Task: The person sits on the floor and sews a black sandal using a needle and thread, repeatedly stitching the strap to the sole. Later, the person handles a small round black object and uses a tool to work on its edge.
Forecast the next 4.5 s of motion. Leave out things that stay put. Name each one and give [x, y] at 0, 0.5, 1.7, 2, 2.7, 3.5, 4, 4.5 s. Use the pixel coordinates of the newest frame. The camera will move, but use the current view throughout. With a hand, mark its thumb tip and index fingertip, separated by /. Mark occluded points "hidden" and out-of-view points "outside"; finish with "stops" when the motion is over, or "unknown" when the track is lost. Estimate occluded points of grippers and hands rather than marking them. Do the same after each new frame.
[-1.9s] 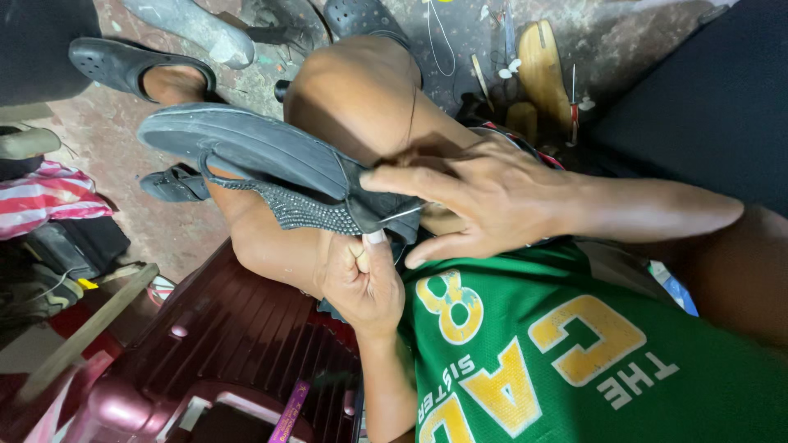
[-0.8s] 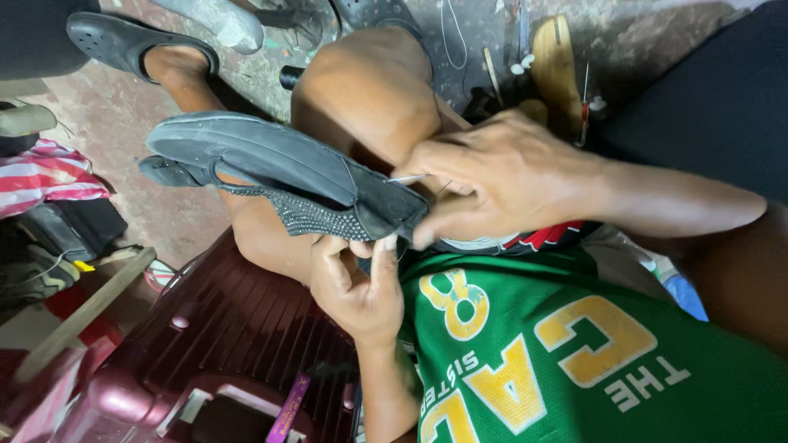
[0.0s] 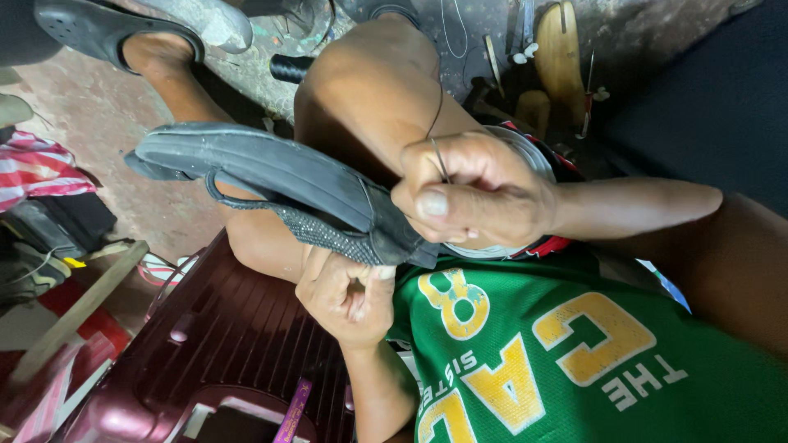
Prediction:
black studded sandal: [289, 188] [284, 186] [277, 192] [277, 194] [281, 200] stops
wooden-handled sewing awl: [445, 176] [451, 179] [406, 259] [403, 257] [410, 255] [410, 254] [409, 255] [423, 237]
black thread: [437, 113] [438, 109] [414, 158] stops
left hand: [391, 255]/[372, 272] [371, 265]/[362, 276] [388, 271]/[349, 242] [392, 271]/[350, 245] [402, 276]/[353, 246] [381, 272]/[350, 250] [382, 268]/[348, 251] [401, 259]/[358, 268]
right hand: [434, 205]/[455, 216] [428, 207]/[456, 215] [432, 265]/[397, 253] [438, 264]/[398, 253] [453, 269]/[405, 249] [444, 266]/[408, 251] [445, 265]/[403, 251] [465, 234]/[420, 229]

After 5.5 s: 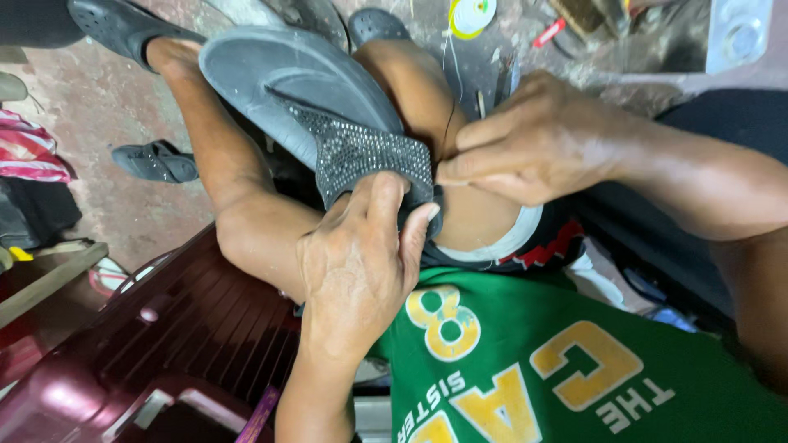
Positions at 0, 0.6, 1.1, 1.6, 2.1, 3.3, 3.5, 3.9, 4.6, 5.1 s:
black studded sandal: [330, 129] [320, 129] [318, 134] [319, 131] [338, 142] [318, 127] [321, 125] [320, 125] [330, 125] [314, 125]
wooden-handled sewing awl: [456, 176] [474, 156] [461, 160] [463, 169] [465, 173] [452, 174] [443, 180] [441, 182] [448, 174] [446, 194]
black thread: [453, 111] hidden hidden hidden hidden [363, 223] [381, 212] [395, 147] [449, 141] [446, 141]
left hand: [430, 205]/[400, 197] [421, 210]/[386, 200] [418, 213]/[380, 203] [416, 221]/[381, 209] [390, 249]/[377, 248] [344, 234]/[362, 219] [365, 215]/[372, 198] [393, 206]/[386, 207] [404, 202]/[397, 211] [416, 189]/[391, 202]
right hand: [471, 178]/[448, 174] [451, 188]/[434, 184] [439, 192]/[436, 187] [444, 197]/[442, 191] [432, 206]/[441, 190] [438, 191]/[423, 183] [443, 190]/[423, 179] [444, 190]/[433, 173] [445, 197]/[470, 159] [462, 202]/[441, 177]

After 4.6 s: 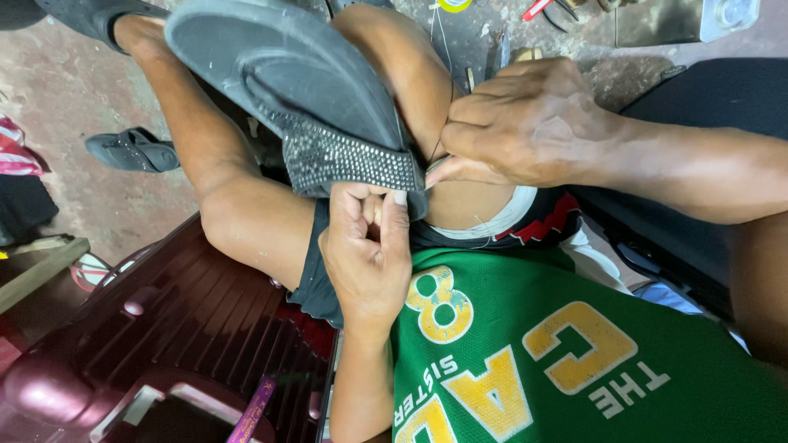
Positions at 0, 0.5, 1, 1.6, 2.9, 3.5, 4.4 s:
black studded sandal: [314, 108] [295, 109] [300, 111] [294, 113] [303, 122] [300, 137] [316, 139]
wooden-handled sewing awl: [443, 159] [442, 180] [504, 151] [502, 155] [519, 131] [510, 141] [495, 157]
black thread: [443, 123] [441, 123] [440, 142] [443, 127] [440, 159] [463, 113] [459, 115]
left hand: [396, 191]/[390, 200] [410, 176]/[384, 191] [415, 191]/[365, 204] [448, 175]/[435, 164] [442, 175]/[425, 128] [476, 193]/[452, 126] [459, 195]/[411, 126]
right hand: [440, 183]/[467, 142] [459, 189]/[436, 163] [524, 163]/[500, 145] [523, 168]/[500, 153] [476, 177]/[487, 162] [493, 132]/[492, 120] [497, 170]/[448, 143]

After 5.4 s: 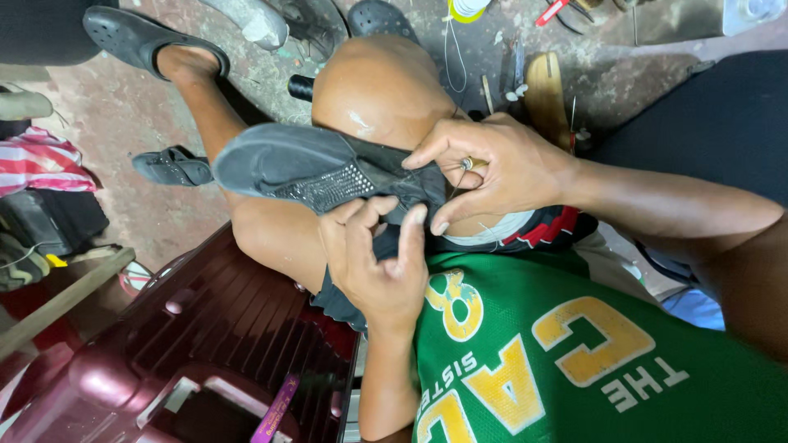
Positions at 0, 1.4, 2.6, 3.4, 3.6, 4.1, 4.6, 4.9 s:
black studded sandal: [326, 176] [314, 170] [320, 142] [328, 132] [324, 145] [323, 141] [322, 149] [327, 140]
wooden-handled sewing awl: [468, 164] [459, 156] [469, 185] [470, 156] [462, 157] [469, 149] [472, 132] [461, 118]
black thread: [453, 191] [391, 263] [369, 221] [373, 198] [375, 195] [427, 121] [455, 77] [392, 190]
left hand: [421, 207]/[389, 204] [316, 247]/[311, 247] [395, 201]/[385, 244] [397, 232]/[388, 208] [417, 200]/[387, 200] [420, 210]/[390, 232] [403, 221]/[380, 255] [410, 221]/[398, 244]
right hand: [439, 229]/[410, 165] [418, 200]/[418, 147] [434, 238]/[422, 160] [443, 225]/[424, 130] [450, 219]/[454, 162] [460, 133]/[464, 160] [445, 149]/[461, 171] [445, 133]/[460, 160]

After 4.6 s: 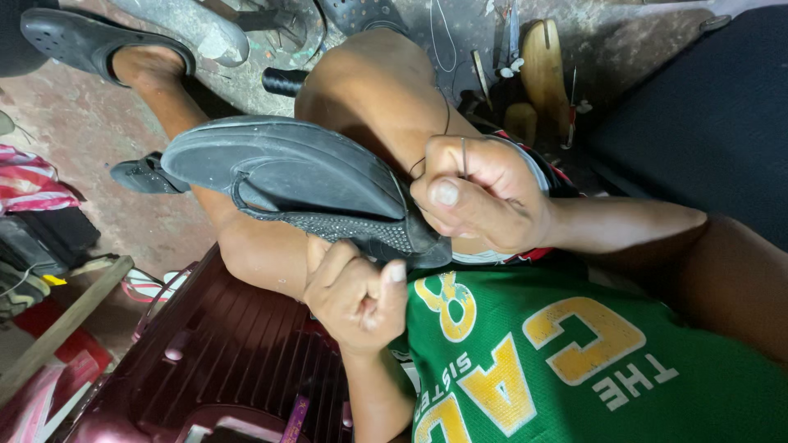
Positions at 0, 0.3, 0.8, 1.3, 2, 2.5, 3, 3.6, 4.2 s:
black studded sandal: [308, 193] [312, 186] [307, 193] [308, 213] [304, 214] [300, 206] [302, 197] [318, 177] [304, 179]
wooden-handled sewing awl: [465, 170] [453, 157] [510, 142] [423, 255] [414, 257] [416, 248] [425, 233] [485, 160] [473, 183]
black thread: [443, 126] [382, 254] [428, 139] [447, 178] [447, 178] [447, 178] [447, 178] hidden hidden
left hand: [399, 257]/[378, 291] [406, 259]/[395, 280] [403, 249]/[379, 258] [370, 277]/[368, 262] [372, 280]/[367, 265] [383, 265]/[363, 251] [406, 251]/[383, 246] [435, 268]/[392, 241] [419, 262]/[373, 242]
right hand: [438, 193]/[457, 209] [436, 177]/[455, 198] [488, 147]/[460, 141] [442, 258]/[412, 248] [436, 271]/[405, 251] [453, 265]/[411, 242] [481, 247]/[416, 227] [458, 199]/[445, 196] [448, 212]/[436, 211]

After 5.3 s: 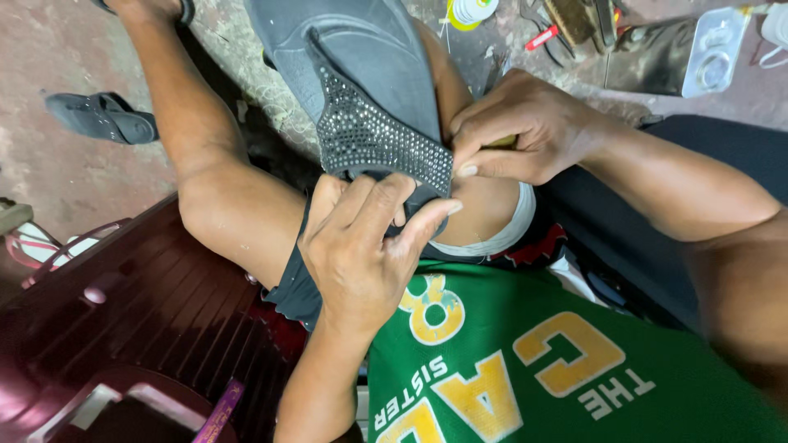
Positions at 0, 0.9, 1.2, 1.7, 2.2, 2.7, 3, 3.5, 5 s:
black studded sandal: [364, 96] [354, 95] [377, 104] [385, 101] [368, 103] [376, 103] [381, 103] [370, 108] [368, 97]
wooden-handled sewing awl: [495, 144] [478, 148] [500, 135] [504, 132] [502, 142] [513, 138] [523, 131] [506, 144] [489, 147]
black thread: hidden hidden [361, 269] [383, 232] [402, 240] [380, 263] [393, 240] [409, 206] [487, 140]
left hand: [452, 204]/[411, 184] [449, 198]/[402, 174] [305, 246]/[315, 255] [406, 236]/[375, 205] [335, 279]/[359, 289] [317, 240]/[287, 222] [380, 224]/[368, 206] [369, 227]/[383, 219] [437, 198]/[410, 198]
right hand: [464, 168]/[466, 166] [446, 172]/[468, 160] [461, 171]/[480, 160] [472, 161]/[477, 158] [470, 168]/[458, 163] [482, 161]/[469, 158] [483, 156]/[473, 152] [483, 162]/[459, 158] [471, 177]/[527, 136]

